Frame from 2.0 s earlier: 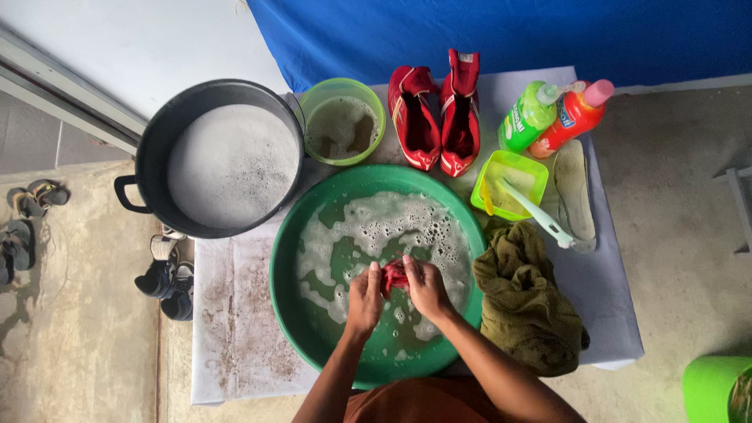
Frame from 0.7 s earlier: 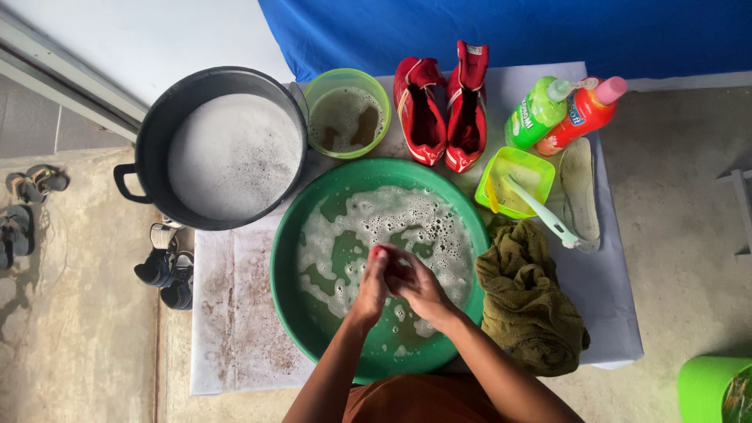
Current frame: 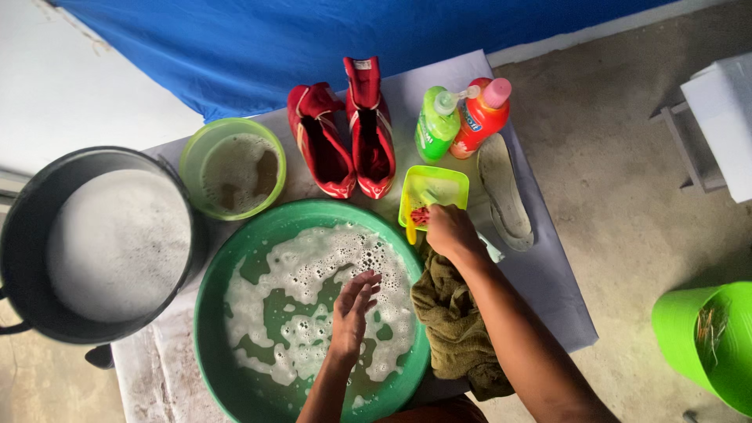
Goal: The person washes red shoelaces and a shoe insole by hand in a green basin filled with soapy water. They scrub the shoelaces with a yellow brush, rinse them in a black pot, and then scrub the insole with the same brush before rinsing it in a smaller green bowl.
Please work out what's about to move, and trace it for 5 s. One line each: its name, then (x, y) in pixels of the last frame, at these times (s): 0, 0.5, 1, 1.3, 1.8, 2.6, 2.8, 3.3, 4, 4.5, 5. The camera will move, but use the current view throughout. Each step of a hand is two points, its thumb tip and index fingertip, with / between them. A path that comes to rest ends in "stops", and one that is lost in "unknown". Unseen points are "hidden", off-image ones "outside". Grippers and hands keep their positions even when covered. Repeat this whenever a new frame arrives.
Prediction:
red shoelaces: (421, 216) (411, 226) (398, 239) (352, 303) (339, 329) (299, 332) (297, 316) (333, 321) (324, 305) (315, 316) (314, 289)
left hand: (368, 286)/(373, 275) (373, 278)/(379, 271) (366, 288)/(371, 270) (332, 298)/(339, 286) (324, 339)/(331, 333) (281, 334)/(291, 335) (258, 340)/(273, 333) (335, 335)/(315, 306) (322, 342)/(325, 350) (294, 321)/(310, 344) (284, 326)/(309, 353)
right hand: (436, 220)/(435, 217) (406, 214)/(409, 213) (402, 250)/(404, 238) (355, 305)/(355, 286) (348, 297)/(338, 295) (321, 339)/(316, 305) (316, 320)/(321, 321) (291, 285)/(280, 289) (279, 225)/(312, 233) (320, 316)/(310, 314) (333, 232)/(346, 244)

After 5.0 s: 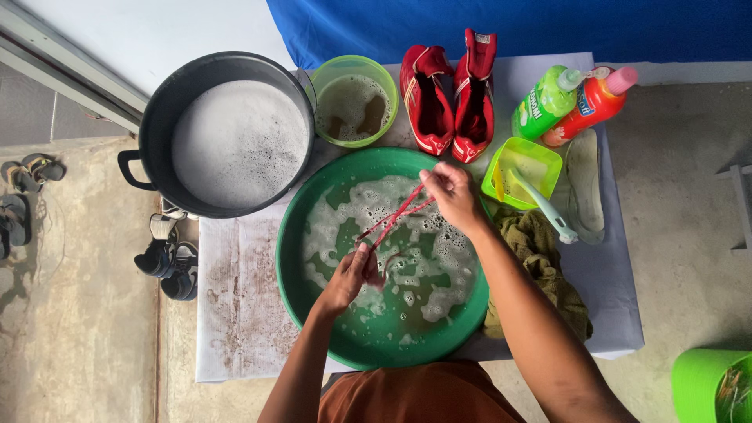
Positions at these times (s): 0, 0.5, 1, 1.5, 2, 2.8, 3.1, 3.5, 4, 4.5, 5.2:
red shoelaces: (394, 219) (412, 214) (391, 221) (384, 238) (378, 232) (382, 220) (365, 235) (376, 251) (382, 224) (365, 236) (376, 233)
left hand: (361, 243)/(373, 275) (365, 251)/(384, 276) (364, 241)/(380, 263) (364, 246)/(369, 265) (391, 247)/(384, 239) (344, 226)/(365, 234) (331, 220)/(351, 234) (364, 215)/(381, 243) (366, 227)/(378, 249) (344, 218)/(366, 230) (367, 230)/(378, 239)
right hand: (424, 172)/(431, 187) (467, 133)/(467, 152) (416, 186)/(432, 159) (386, 229)/(403, 243) (378, 189)/(377, 201) (406, 192)/(411, 200) (393, 234)/(390, 236) (384, 223)/(378, 220) (390, 211)/(394, 217) (377, 247)/(378, 250) (378, 249)/(387, 257)

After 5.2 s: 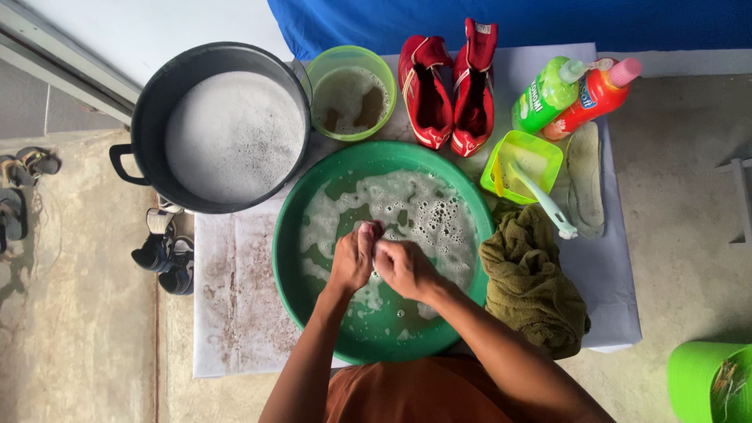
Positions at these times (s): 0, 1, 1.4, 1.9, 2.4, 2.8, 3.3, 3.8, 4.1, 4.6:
red shoelaces: (374, 233) (389, 239) (383, 243) (401, 230) (396, 228) (392, 240) (395, 239) (373, 249) (375, 249) (383, 243)
left hand: (365, 229)/(376, 238) (381, 237)/(383, 257) (381, 236)/(385, 255) (392, 245)/(397, 249) (386, 231)/(394, 235) (385, 239)/(393, 248) (389, 244)/(396, 248) (366, 233)/(379, 241) (372, 233)/(391, 247) (379, 248)/(390, 261)
right hand: (376, 249)/(385, 256) (390, 248)/(395, 252) (385, 252)/(393, 258) (417, 219)/(418, 234) (404, 222)/(402, 239) (397, 240)/(393, 245) (396, 238)/(393, 250) (379, 252)/(384, 260) (381, 250)/(384, 267) (385, 251)/(391, 252)

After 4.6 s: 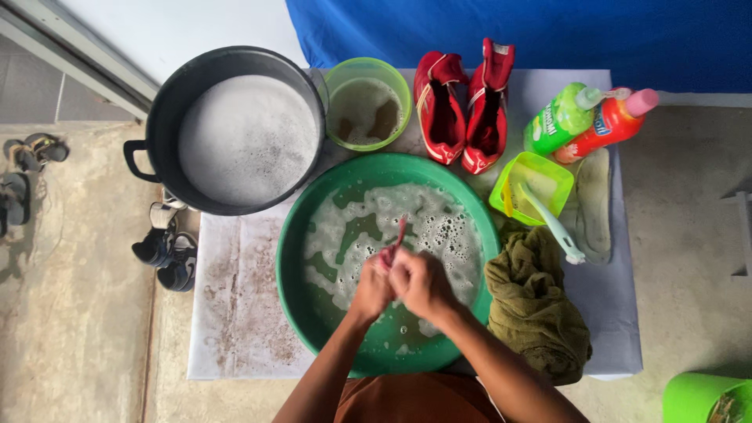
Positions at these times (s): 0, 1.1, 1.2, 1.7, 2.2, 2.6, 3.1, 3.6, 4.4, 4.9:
red shoelaces: (391, 253) (389, 267) (388, 269) (410, 257) (411, 243) (412, 249) (413, 256) (414, 262) (399, 255) (401, 268)
left hand: (387, 257)/(396, 271) (367, 230)/(382, 248) (370, 231)/(383, 256) (407, 259)/(409, 260) (408, 262)/(406, 227) (402, 251)/(399, 214) (378, 249)/(378, 208) (385, 241)/(417, 232) (402, 256)/(401, 257) (399, 281)/(382, 246)
right hand: (394, 261)/(399, 263) (397, 252)/(387, 261) (394, 250)/(391, 271) (422, 228)/(420, 255) (424, 223)/(413, 240) (412, 238)/(400, 254) (394, 256)/(398, 271) (422, 229)/(406, 246) (413, 242)/(398, 238) (403, 245)/(391, 238)

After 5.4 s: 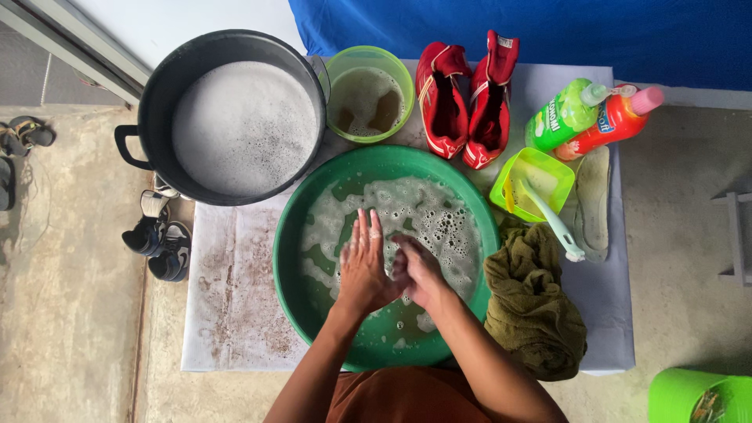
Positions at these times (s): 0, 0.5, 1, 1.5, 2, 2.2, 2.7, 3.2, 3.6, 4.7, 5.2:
red shoelaces: (398, 266) hidden hidden hidden hidden hidden hidden (371, 239) (308, 184) hidden (294, 177)
left hand: (401, 273)/(370, 213) (345, 235)/(371, 223) (352, 232)/(374, 217) (364, 239)/(390, 230) (393, 235)/(402, 262) (391, 234)/(399, 234) (384, 228)/(394, 244) (326, 238)/(338, 232) (273, 211)/(277, 199) (264, 177)/(256, 158) (276, 176)/(275, 167)
right hand: (403, 236)/(391, 241) (406, 219)/(406, 250) (412, 223)/(409, 250) (375, 254)/(368, 221) (402, 225)/(369, 232) (401, 224)/(375, 233) (394, 221)/(369, 223) (387, 211)/(358, 224) (315, 152)/(295, 169) (295, 182)/(305, 181) (276, 148)/(284, 157)

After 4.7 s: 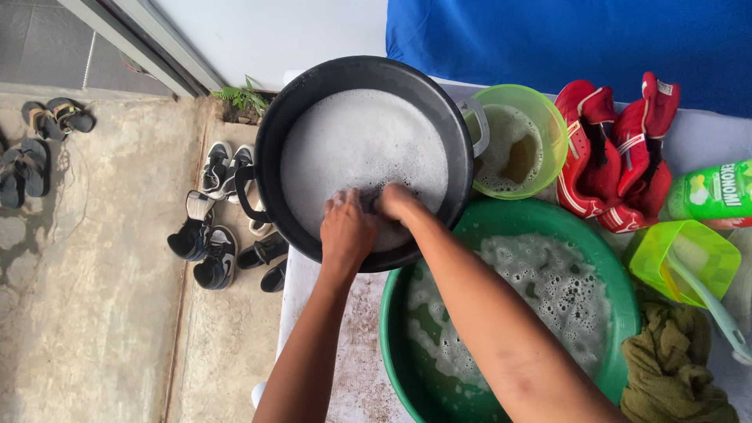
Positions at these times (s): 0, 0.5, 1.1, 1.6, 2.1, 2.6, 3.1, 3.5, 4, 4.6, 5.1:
red shoelaces: hidden (384, 208) (400, 194) (465, 280) (441, 245) (416, 209) (402, 200) (391, 193) hidden hidden hidden
left hand: (363, 215)/(352, 190) (367, 208)/(363, 195) (367, 194)/(370, 177) (429, 259)/(456, 244) (437, 268)/(472, 265) (407, 237)/(398, 218) (358, 204)/(349, 195) (342, 197)/(347, 184) (361, 180)/(382, 164) (359, 153)/(379, 187) (391, 204)/(380, 198)
right hand: (373, 206)/(381, 204) (368, 175)/(369, 181) (398, 155)/(382, 171) (480, 243)/(458, 263) (488, 253)/(478, 273) (426, 169)/(413, 196) (369, 220)/(383, 223) (379, 155)/(375, 185) (381, 170)/(373, 139) (412, 145)/(407, 136) (429, 157)/(421, 154)

